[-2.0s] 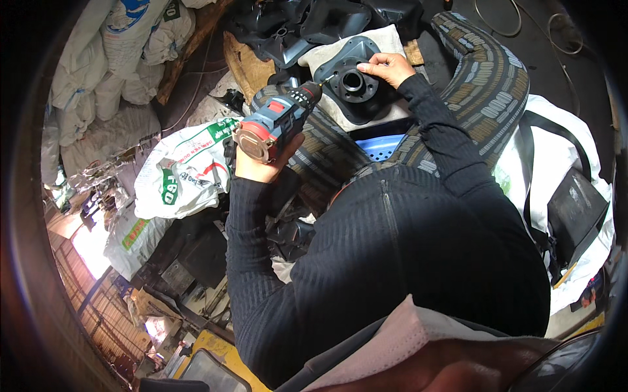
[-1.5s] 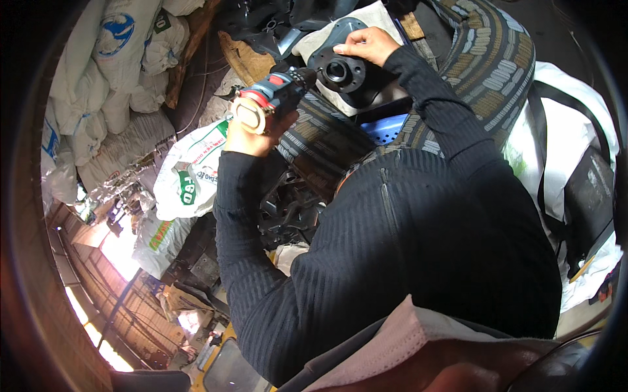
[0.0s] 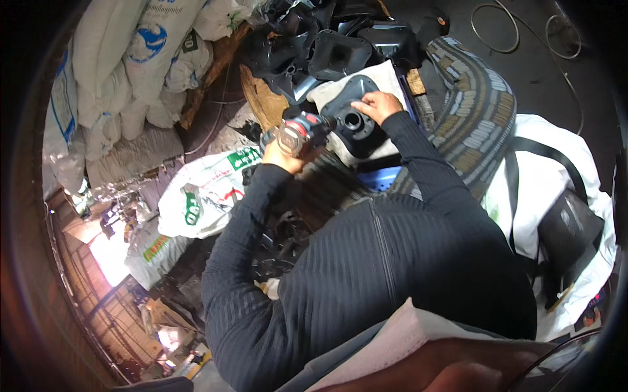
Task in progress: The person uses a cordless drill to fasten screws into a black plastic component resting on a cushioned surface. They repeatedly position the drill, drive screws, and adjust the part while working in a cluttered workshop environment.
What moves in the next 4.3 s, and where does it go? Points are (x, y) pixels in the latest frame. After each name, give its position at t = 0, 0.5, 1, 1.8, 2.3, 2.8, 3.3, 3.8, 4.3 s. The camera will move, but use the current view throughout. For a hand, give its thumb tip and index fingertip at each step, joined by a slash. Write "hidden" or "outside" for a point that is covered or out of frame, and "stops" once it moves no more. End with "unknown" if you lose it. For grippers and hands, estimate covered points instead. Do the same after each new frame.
blue and red cordless drill: (304, 131) (271, 168) (429, 2) (553, 29) (556, 35) (554, 31) (550, 28) (532, 5) (245, 50)
left hand: (318, 151)/(310, 137) (293, 195)/(283, 163) (398, 59)/outside outside outside outside outside outside (292, 117)/(280, 78)
right hand: (354, 104)/(366, 104) (330, 135)/(325, 129) (396, 24)/(381, 11) (538, 47)/(527, 54) (545, 47)/(539, 59) (544, 47)/(538, 59) (544, 46)/(538, 57) (521, 36)/(506, 41) (250, 113)/(252, 112)

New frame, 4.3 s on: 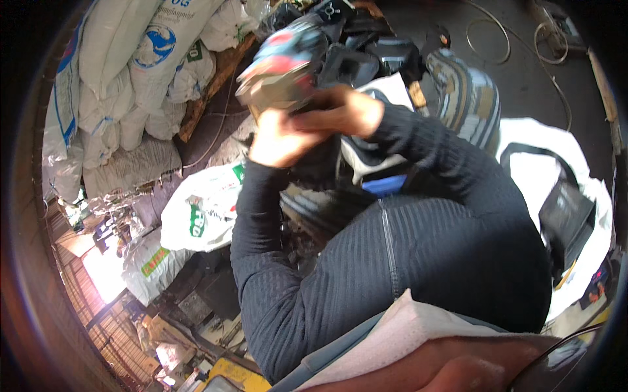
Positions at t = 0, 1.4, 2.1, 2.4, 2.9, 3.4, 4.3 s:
blue and red cordless drill: (285, 64) (329, 187) (321, 191) (325, 192) (346, 205) (320, 149) (319, 116)
handful of small silver screws: hidden (383, 146) (385, 156) (386, 158) (392, 160) hidden hidden
left hand: (327, 130)/(312, 94) (344, 210)/(338, 196) (335, 210)/(335, 203) (335, 210)/(334, 200) (348, 217)/(340, 180) (332, 170)/(325, 155) (326, 141)/(322, 130)
right hand: (295, 123)/(289, 124) (377, 134)/(366, 123) (375, 142)/(365, 141) (376, 143)/(368, 142) (380, 144)/(372, 144) (397, 122)/(388, 122) (379, 133)/(386, 137)

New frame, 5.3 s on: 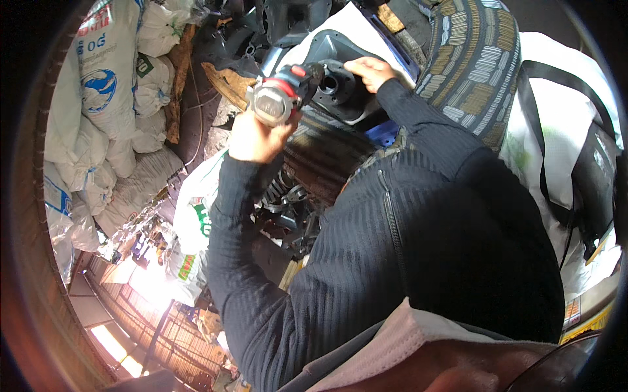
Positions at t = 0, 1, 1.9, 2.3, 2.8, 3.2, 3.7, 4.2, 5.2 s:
blue and red cordless drill: (285, 92) (315, 151) (291, 154) (295, 138) (309, 135) (299, 130) (288, 173) (283, 171) (263, 174)
left hand: (295, 118)/(284, 104) (332, 171)/(318, 149) (309, 176)/(296, 169) (306, 163)/(292, 152) (306, 155)/(305, 137) (298, 159)/(293, 144) (305, 184)/(305, 169) (300, 182)/(296, 170) (277, 171)/(271, 163)
right hand: (353, 64)/(351, 65) (355, 65)/(345, 71) (355, 61)/(354, 60) (342, 70)/(349, 69) (345, 74)/(349, 74) (343, 65)/(349, 68) (414, 8)/(420, 14) (408, 7)/(414, 12) outside

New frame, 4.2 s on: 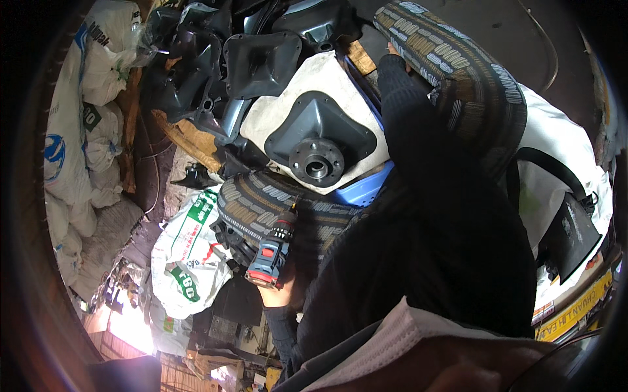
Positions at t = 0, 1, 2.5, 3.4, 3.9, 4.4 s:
blue and red cordless drill: (270, 255) (262, 276) (292, 252) (308, 215) (316, 205) (330, 258)
black plastic horn with round flange: (318, 149) (318, 149) (312, 141) (307, 143) (306, 132) (253, 192)
left hand: (289, 262)/(282, 251) (272, 269)/(267, 266) (317, 264)/(302, 249) (307, 241)/(302, 222) (312, 235)/(301, 209) (278, 252)/(262, 232)
right hand: (376, 39)/(381, 45) (355, 20)/(358, 26) (356, 117)/(348, 127) (314, 134)/(324, 146) (312, 121)/(318, 127) (266, 169)/(253, 165)

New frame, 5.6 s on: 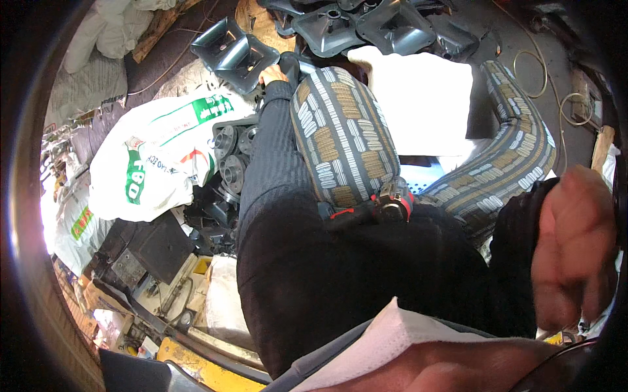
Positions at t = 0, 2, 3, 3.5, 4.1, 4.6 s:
blue and red cordless drill: (392, 201) (392, 201) (383, 205) (400, 207) (407, 172) (420, 119)
left hand: (281, 77)/(276, 74) (422, 126)/(424, 119) (381, 215)/(386, 192) (389, 216)/(404, 174) (390, 191)/(393, 163) (400, 148)/(400, 115)
right hand: (528, 303)/(561, 274) (471, 109)/(469, 104) (455, 125)/(443, 122) (454, 124)/(442, 124) (461, 112)/(447, 108) (433, 105)/(430, 110)

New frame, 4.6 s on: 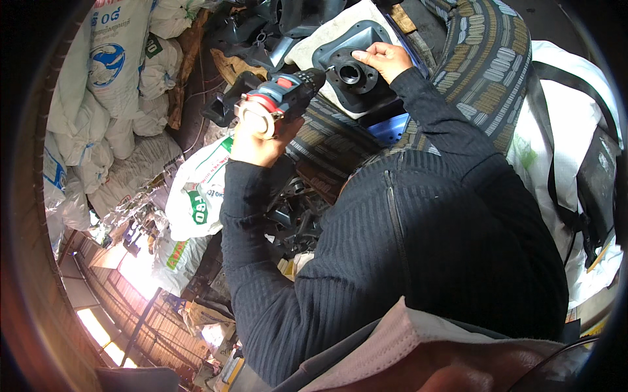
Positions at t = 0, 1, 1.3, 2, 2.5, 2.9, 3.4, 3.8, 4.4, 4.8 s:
blue and red cordless drill: (277, 100) (274, 90) (289, 85) (291, 85) (311, 127) (290, 129) (276, 143) (276, 149) (292, 163) (272, 104)
left hand: (300, 123)/(288, 99) (296, 113)/(285, 90) (303, 109)/(290, 85) (303, 110)/(291, 88) (334, 150)/(324, 137) (315, 153)/(303, 141) (300, 171)/(293, 158) (299, 176)/(294, 166) (302, 190)/(298, 168) (298, 130)/(283, 104)
right hand: (353, 57)/(363, 62) (344, 48)/(357, 56) (355, 55)/(369, 58) (356, 48)/(364, 51) (371, 53)/(352, 41) (363, 77)/(343, 45) (368, 107)/(330, 78) (366, 110)/(330, 81) (372, 129)/(338, 102) (372, 41)/(375, 52)

